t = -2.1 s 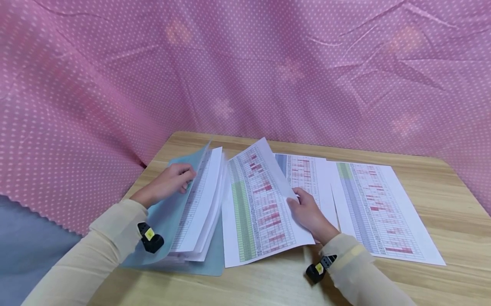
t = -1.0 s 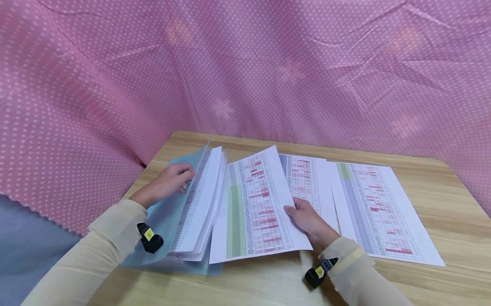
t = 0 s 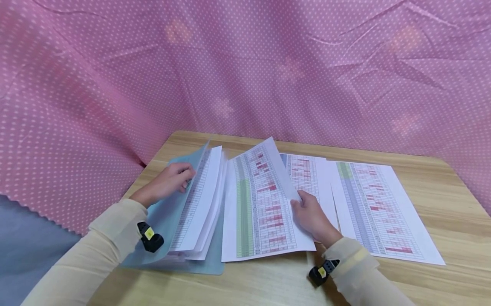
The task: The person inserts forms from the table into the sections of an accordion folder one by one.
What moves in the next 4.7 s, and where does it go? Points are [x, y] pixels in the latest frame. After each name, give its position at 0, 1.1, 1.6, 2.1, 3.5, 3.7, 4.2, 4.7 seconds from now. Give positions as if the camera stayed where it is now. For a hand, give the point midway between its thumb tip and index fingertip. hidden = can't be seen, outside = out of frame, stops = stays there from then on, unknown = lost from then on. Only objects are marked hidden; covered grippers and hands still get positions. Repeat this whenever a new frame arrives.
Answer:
form with long green stripe: [263, 203] [279, 191] [271, 190] [248, 195] [204, 205] [200, 204] [197, 202] [196, 202]
right hand: [286, 196] [303, 192] [296, 189] [275, 190] [213, 195] [207, 195] [198, 193] [194, 196]

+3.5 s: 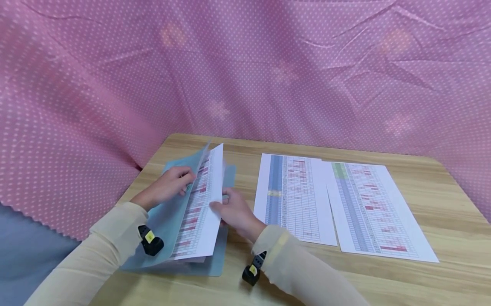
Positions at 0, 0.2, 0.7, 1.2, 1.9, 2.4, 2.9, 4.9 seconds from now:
form with long green stripe: [199, 207] [195, 206] [192, 204] [192, 204] [188, 206] stops
form with green and lavender stripe: [374, 207] [374, 207] [374, 207] [374, 207] [374, 207] [374, 207] [374, 207] [385, 158]
right hand: [209, 197] [203, 197] [194, 195] [189, 198] [242, 191] [312, 190] [391, 205] [415, 176]

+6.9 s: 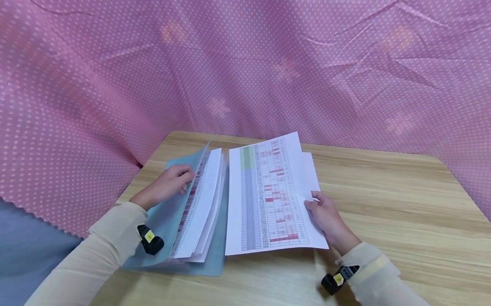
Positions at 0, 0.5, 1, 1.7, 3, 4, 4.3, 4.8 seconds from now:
form with green and lavender stripe: [272, 196] [264, 201] [246, 201] [223, 203] [209, 207] hidden hidden hidden
form with blue and yellow stripe: [310, 174] [310, 174] [310, 174] [310, 174] [310, 174] [310, 174] [293, 191] [292, 190]
right hand: [301, 196] [292, 199] [273, 198] [242, 201] [199, 202] [312, 188] [321, 198] [318, 196]

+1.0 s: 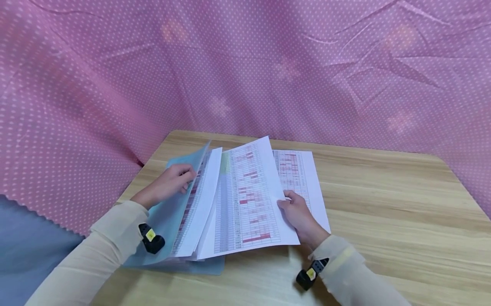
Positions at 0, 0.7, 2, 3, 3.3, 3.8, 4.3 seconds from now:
form with green and lavender stripe: [247, 200] [224, 202] [209, 206] hidden hidden hidden hidden
right hand: [274, 197] [243, 200] [200, 201] [313, 188] [322, 197] [319, 195] [317, 193]

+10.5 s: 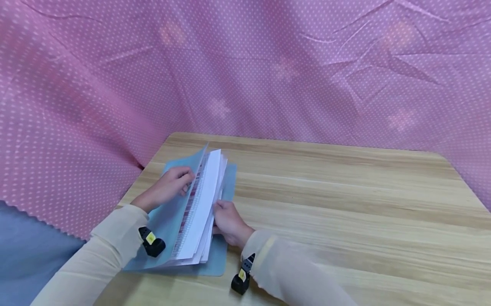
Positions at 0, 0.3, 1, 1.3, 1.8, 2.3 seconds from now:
left hand: [191, 179] [190, 178] [191, 179] [191, 180] [199, 187] [213, 203]
right hand: [206, 202] [207, 201] [213, 201] [211, 200] [230, 199] [276, 191]

